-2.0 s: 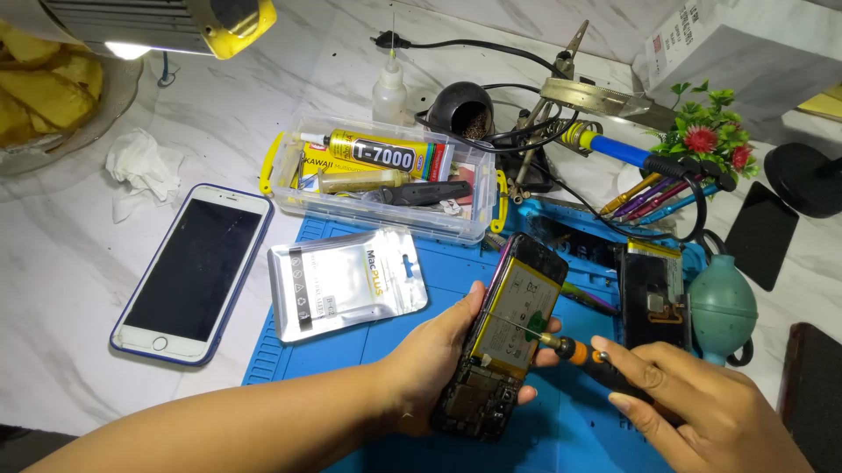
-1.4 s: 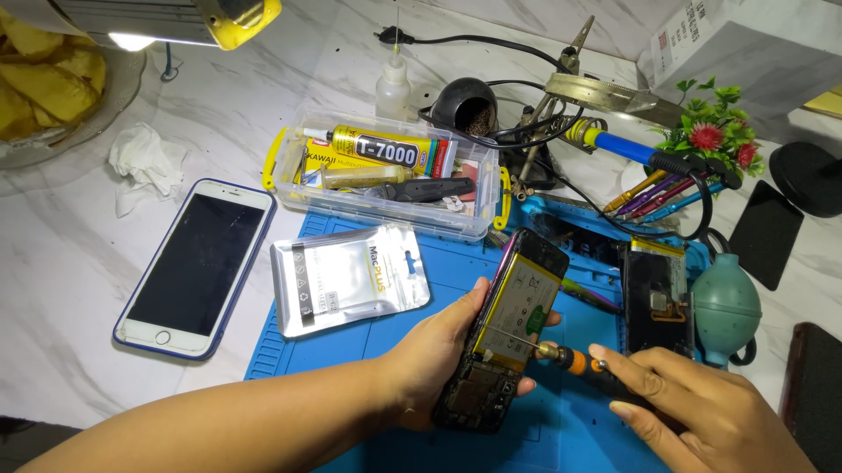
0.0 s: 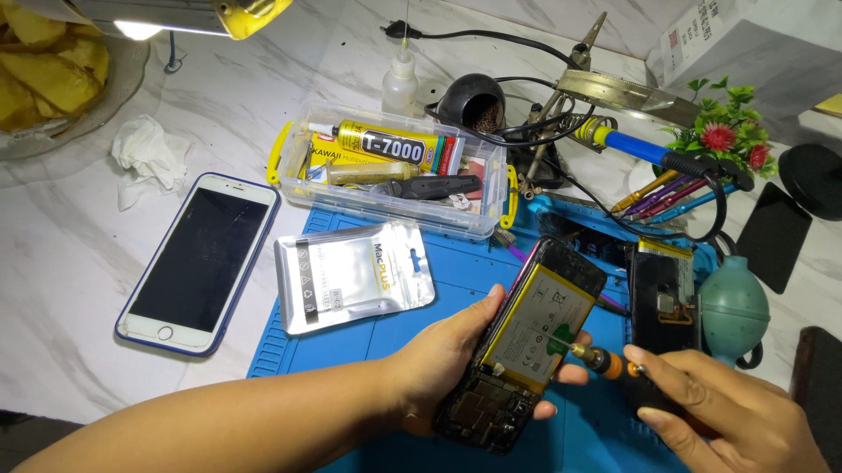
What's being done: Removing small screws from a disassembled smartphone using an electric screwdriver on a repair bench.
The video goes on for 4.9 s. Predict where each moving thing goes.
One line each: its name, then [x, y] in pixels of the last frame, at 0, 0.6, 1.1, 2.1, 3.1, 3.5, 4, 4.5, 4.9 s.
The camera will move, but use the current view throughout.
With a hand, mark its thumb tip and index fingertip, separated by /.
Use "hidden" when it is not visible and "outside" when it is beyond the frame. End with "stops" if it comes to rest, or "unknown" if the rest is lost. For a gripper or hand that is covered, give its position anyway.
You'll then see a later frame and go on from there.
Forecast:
orange and black electric screwdriver: [641, 384] [628, 396] [624, 397] [622, 400] [669, 403] [629, 404] [628, 403] [645, 380] [649, 378]
right hand: [651, 417]/[637, 345] [639, 425]/[614, 355] [635, 429]/[609, 356] [636, 434]/[607, 360] [675, 424]/[656, 354] [642, 431]/[614, 361] [641, 432]/[612, 359] [653, 412]/[635, 337] [656, 410]/[642, 332]

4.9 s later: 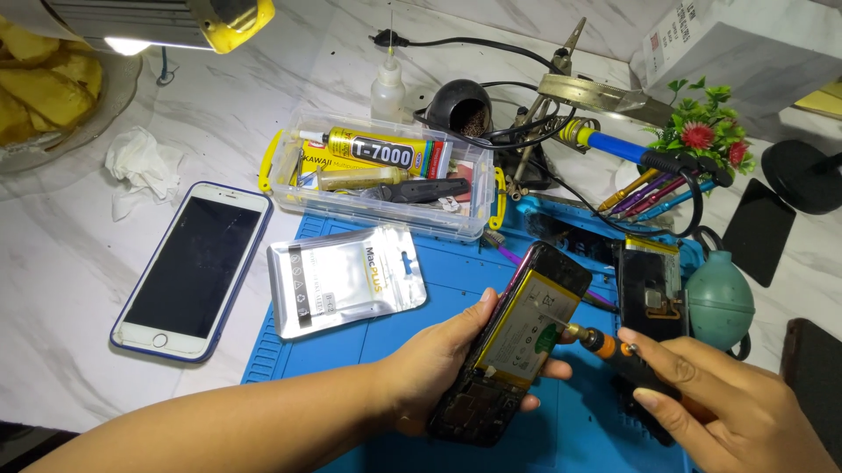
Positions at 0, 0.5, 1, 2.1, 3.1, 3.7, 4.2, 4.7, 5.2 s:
opened smartphone with exposed battery: [510, 347] [509, 344] [495, 342] [485, 332] [471, 324] [490, 340] [493, 338] [499, 345] [492, 318]
orange and black electric screwdriver: [638, 372] [654, 373] [695, 334] [667, 361] [671, 377] [686, 347] [693, 331] [675, 333] [635, 338]
left hand: [489, 290]/[563, 322] [483, 280]/[567, 311] [496, 281]/[510, 288] [525, 320]/[500, 296] [461, 264]/[477, 287] [453, 264]/[499, 281] [471, 278]/[513, 290] [518, 322]/[512, 298] [501, 303]/[501, 274]
right hand: [646, 403]/[629, 326] [654, 399]/[643, 328] [668, 358]/[663, 328] [662, 361]/[639, 315] [667, 405]/[624, 358] [655, 379]/[622, 330] [681, 338]/[655, 296] [659, 341]/[644, 322] [635, 353]/[613, 317]

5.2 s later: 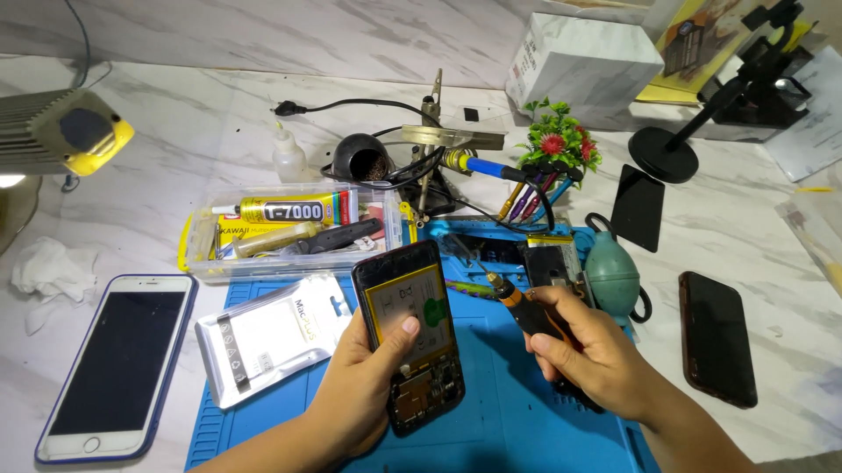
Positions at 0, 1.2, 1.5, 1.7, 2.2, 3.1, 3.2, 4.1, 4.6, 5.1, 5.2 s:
orange and black electric screwdriver: [535, 323] [520, 323] [520, 324] [519, 323] [518, 328] [532, 330] [576, 312] [517, 321] stops
right hand: [536, 336]/[517, 310] [520, 339]/[508, 340] [519, 339]/[511, 345] [518, 338]/[506, 339] [518, 339]/[494, 320] [538, 333]/[500, 301] [590, 310]/[547, 282] [519, 333]/[505, 331] [515, 334]/[503, 339] [514, 334]/[498, 332] [515, 333]/[496, 322]

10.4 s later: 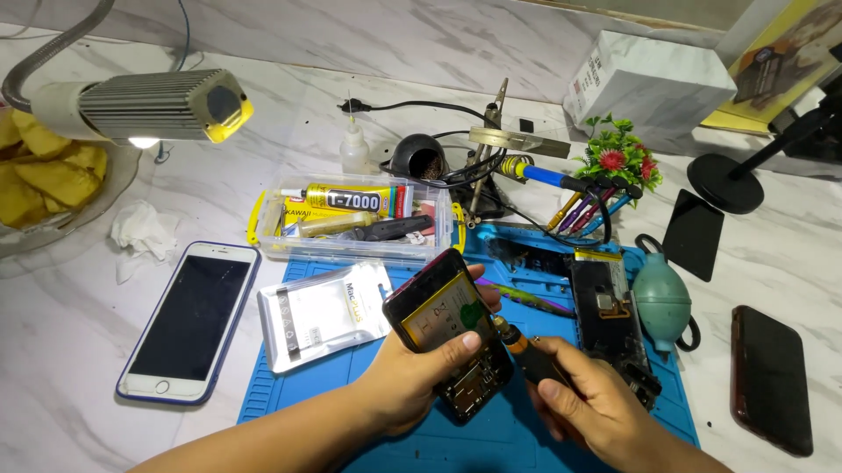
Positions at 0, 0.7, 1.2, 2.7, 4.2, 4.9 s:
left hand: [474, 336]/[477, 271] [487, 352]/[486, 279] [489, 355]/[488, 280] [490, 358]/[491, 283] [483, 357]/[487, 280] [481, 358]/[485, 283]

